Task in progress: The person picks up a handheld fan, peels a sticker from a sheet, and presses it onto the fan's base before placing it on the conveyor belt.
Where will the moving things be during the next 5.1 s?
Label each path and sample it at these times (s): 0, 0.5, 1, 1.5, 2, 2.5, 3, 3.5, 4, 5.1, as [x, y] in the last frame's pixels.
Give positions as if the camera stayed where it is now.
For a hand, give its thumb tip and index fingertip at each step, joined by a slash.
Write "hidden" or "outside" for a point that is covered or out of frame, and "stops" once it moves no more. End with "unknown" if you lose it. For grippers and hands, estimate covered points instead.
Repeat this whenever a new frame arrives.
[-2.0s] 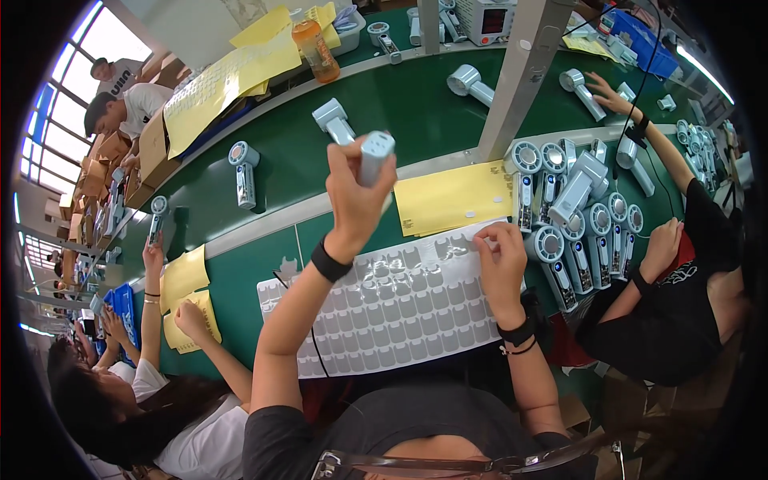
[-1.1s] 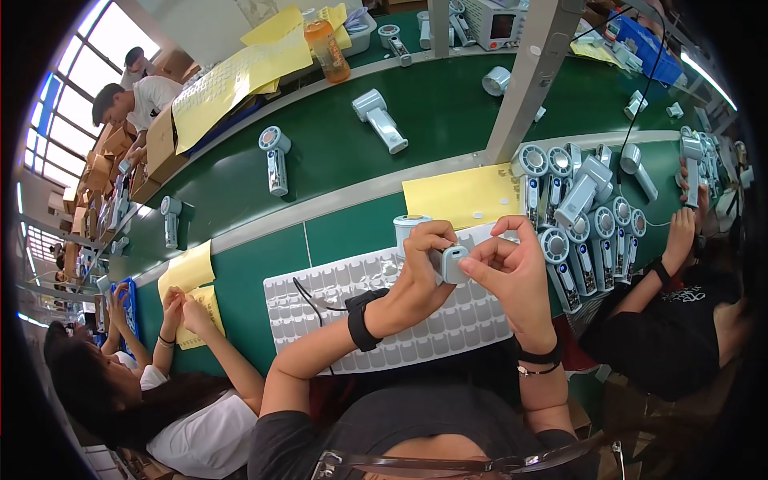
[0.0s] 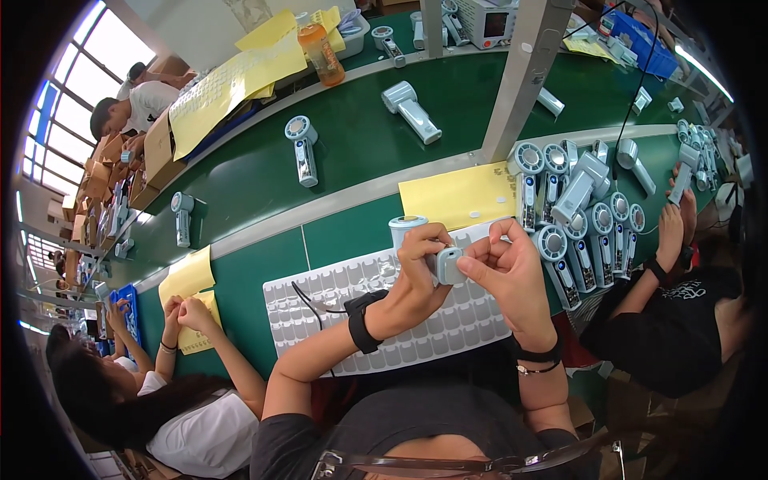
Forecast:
light blue handheld fan: [428, 250] [425, 248] [405, 246] [301, 139] [320, 134] stops
light blue handheld fan: [302, 149] [302, 149] [302, 149] [302, 149] [363, 116] [390, 191] [462, 286] [464, 296] [463, 294] [335, 131]
light blue handheld fan: [182, 217] [182, 217] [182, 217] [182, 217] [182, 217] [182, 217] [182, 217] [182, 217] [182, 217] [277, 153]
small gray sticker: [451, 266] [451, 267] [437, 276] hidden hidden hidden hidden hidden hidden hidden
small gray sticker: hidden hidden hidden hidden hidden [472, 245] [471, 288] [473, 294] [476, 296] hidden
left hand: [455, 263]/[438, 247] [457, 263]/[439, 247] [438, 263]/[431, 253] [320, 172]/[333, 155] [366, 151]/[378, 137] [399, 174]/[374, 147] [458, 300]/[470, 263] [457, 303]/[477, 269] [454, 306]/[479, 273] [286, 176]/[256, 157]
right hand: [460, 264]/[489, 241] [456, 264]/[488, 243] [454, 266]/[472, 249] [492, 247]/[492, 235] [470, 245]/[472, 237] [483, 245]/[487, 240] [480, 290]/[506, 248] [481, 294]/[508, 260] [479, 300]/[508, 268] [470, 254]/[472, 244]

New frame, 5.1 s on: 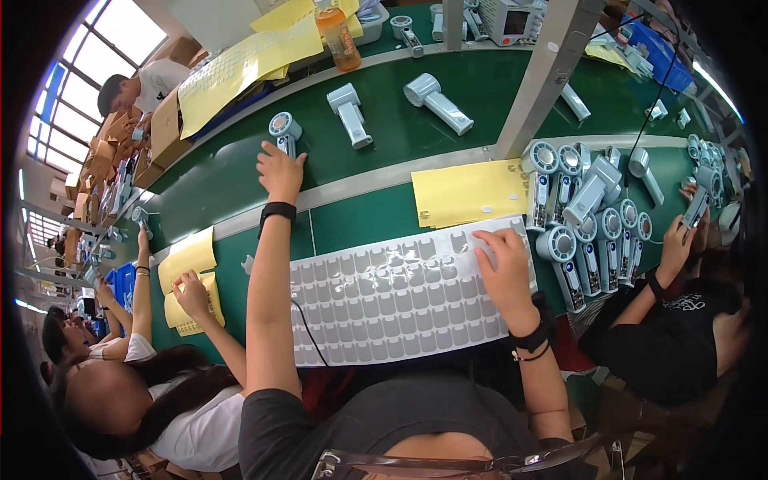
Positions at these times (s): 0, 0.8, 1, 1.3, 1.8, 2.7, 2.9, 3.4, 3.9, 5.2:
light blue handheld fan: [286, 136] [390, 243] [413, 267] [415, 268] [416, 268] [423, 265] [424, 266] [434, 276] [447, 279] [404, 116]
small gray sticker: hidden [464, 242] [463, 270] [448, 286] [449, 288] [449, 287] [449, 287] [442, 295] [447, 296] hidden
left hand: [294, 159]/[265, 139] [424, 242]/[402, 213] [441, 271]/[435, 238] [442, 285]/[447, 253] [447, 289]/[451, 259] [442, 291]/[451, 258] [446, 291]/[451, 258] [455, 303]/[453, 267] [451, 303]/[454, 265] outside
right hand: [479, 250]/[482, 240] [472, 243]/[478, 236] [471, 271]/[479, 256] [456, 288]/[478, 244] [458, 289]/[487, 248] [453, 288]/[489, 255] [453, 289]/[488, 259] [449, 288]/[447, 263] [474, 259]/[462, 257] [458, 260]/[459, 242]

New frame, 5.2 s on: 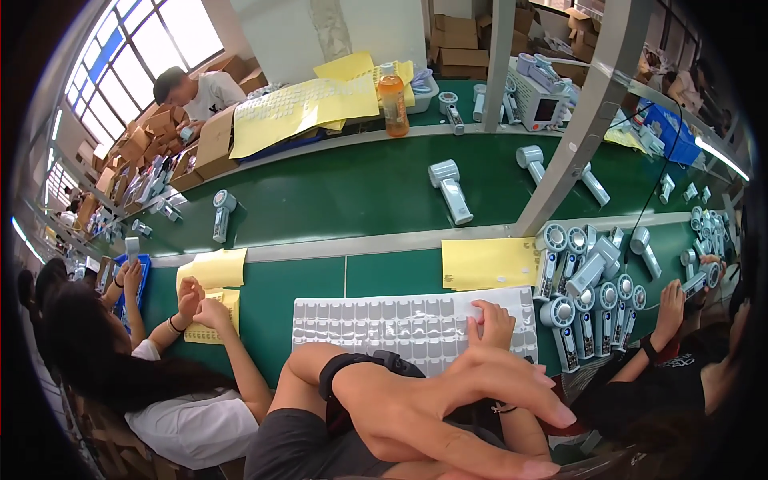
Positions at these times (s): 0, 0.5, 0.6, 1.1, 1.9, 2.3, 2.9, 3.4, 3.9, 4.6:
light blue handheld fan: [222, 214] [222, 214] [222, 214] [250, 196] [452, 269] [455, 288] [463, 299] stops
small gray sticker: hidden hidden hidden hidden hidden [477, 313] [490, 325] [471, 324] stops
left hand: [479, 478]/[534, 474] [322, 198]/[311, 181] [268, 211]/[244, 203] [251, 211]/[239, 214] [443, 263]/[426, 244] [467, 302]/[454, 268] [471, 314]/[468, 281] [472, 329]/[477, 297] unknown
right hand: [471, 320]/[475, 305] [478, 321]/[479, 309] [483, 321]/[484, 309] [489, 324]/[489, 315] [469, 326]/[471, 318] [470, 323]/[475, 316] [492, 324]/[503, 319] [481, 325]/[508, 302] stops

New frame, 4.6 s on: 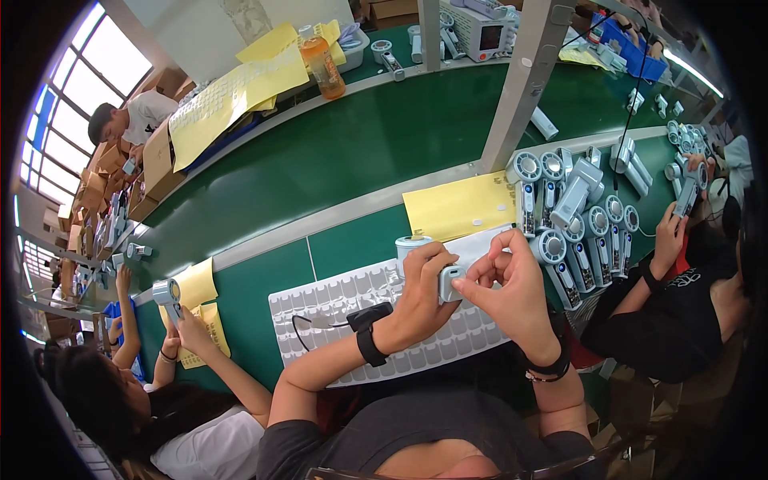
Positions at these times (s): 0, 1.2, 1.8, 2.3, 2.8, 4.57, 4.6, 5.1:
light blue handheld fan: [434, 269] [430, 240] [360, 138] [492, 113] stops
small gray sticker: [452, 284] [439, 260] hidden hidden hidden hidden hidden hidden
small gray sticker: hidden hidden hidden hidden hidden [433, 293] [438, 293] [517, 334]
left hand: [455, 294]/[453, 256] [444, 267]/[443, 235] [377, 180]/[383, 165] [416, 271]/[417, 248] [417, 268]/[416, 253] [416, 266]/[421, 246] [424, 265]/[430, 243] [523, 243]/[532, 227]
right hand: [456, 284]/[489, 257] [476, 264]/[476, 253] [451, 280]/[453, 278] [449, 287]/[446, 278] [445, 291]/[439, 278] [440, 296]/[444, 290] [445, 298]/[450, 291] [500, 323]/[512, 321]

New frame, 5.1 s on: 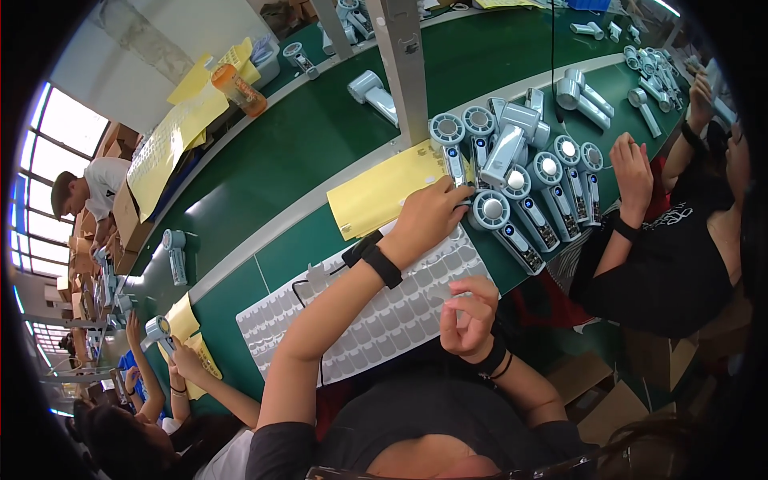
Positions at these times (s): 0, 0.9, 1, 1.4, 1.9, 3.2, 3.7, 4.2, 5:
light blue handheld fan: [175, 254] [175, 254] [175, 254] [176, 239] [181, 243] [226, 298] [227, 293] [281, 280] [244, 267]
small gray sticker: [462, 314] [452, 302] [462, 293] [451, 273] [434, 274] [357, 277] [355, 279] [367, 276] [357, 243]
left hand: [465, 210]/[472, 191] [413, 222]/[424, 204] [381, 222]/[389, 205] [217, 232]/[202, 230] [217, 215]/[203, 213] [381, 258]/[335, 248] [375, 260]/[331, 249] [396, 271]/[360, 242] [359, 251]/[347, 214]
right hand: [444, 304]/[449, 302] [432, 294]/[441, 288] [442, 286]/[450, 283] [450, 275]/[458, 271] [434, 277]/[455, 248] [362, 282]/[395, 234] [367, 273]/[387, 234] [370, 248]/[373, 249] [388, 229]/[375, 232]

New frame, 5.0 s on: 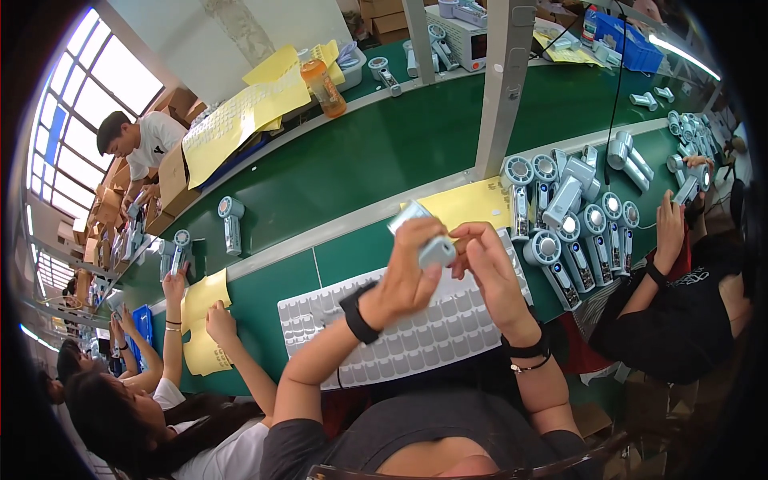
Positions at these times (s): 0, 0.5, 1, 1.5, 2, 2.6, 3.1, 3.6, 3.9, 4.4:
light blue handheld fan: [424, 235] [330, 159] [350, 157] stops
light blue handheld fan: [230, 223] [230, 223] [246, 206] [262, 208] [408, 257] [422, 262] [420, 263] [423, 268] [432, 281] [367, 186]
small gray sticker: hidden hidden hidden [426, 271] [452, 264] [447, 280] [447, 283] [446, 285] [442, 286] hidden
left hand: [436, 261]/[434, 226] [366, 183]/[365, 165] [272, 227]/[244, 218] [273, 195]/[260, 195] [437, 267]/[424, 233] [449, 287]/[449, 254] [451, 293]/[450, 257] [452, 296]/[448, 261] [456, 301]/[446, 260] [418, 217]/[417, 194]
right hand: [471, 245]/[455, 246] [435, 277]/[430, 265] [428, 273]/[428, 261] [427, 271]/[427, 266] [456, 269]/[466, 238] [456, 282]/[477, 242] [454, 284]/[480, 247] [451, 284]/[477, 252] [448, 279]/[451, 260] [461, 272]/[461, 260]

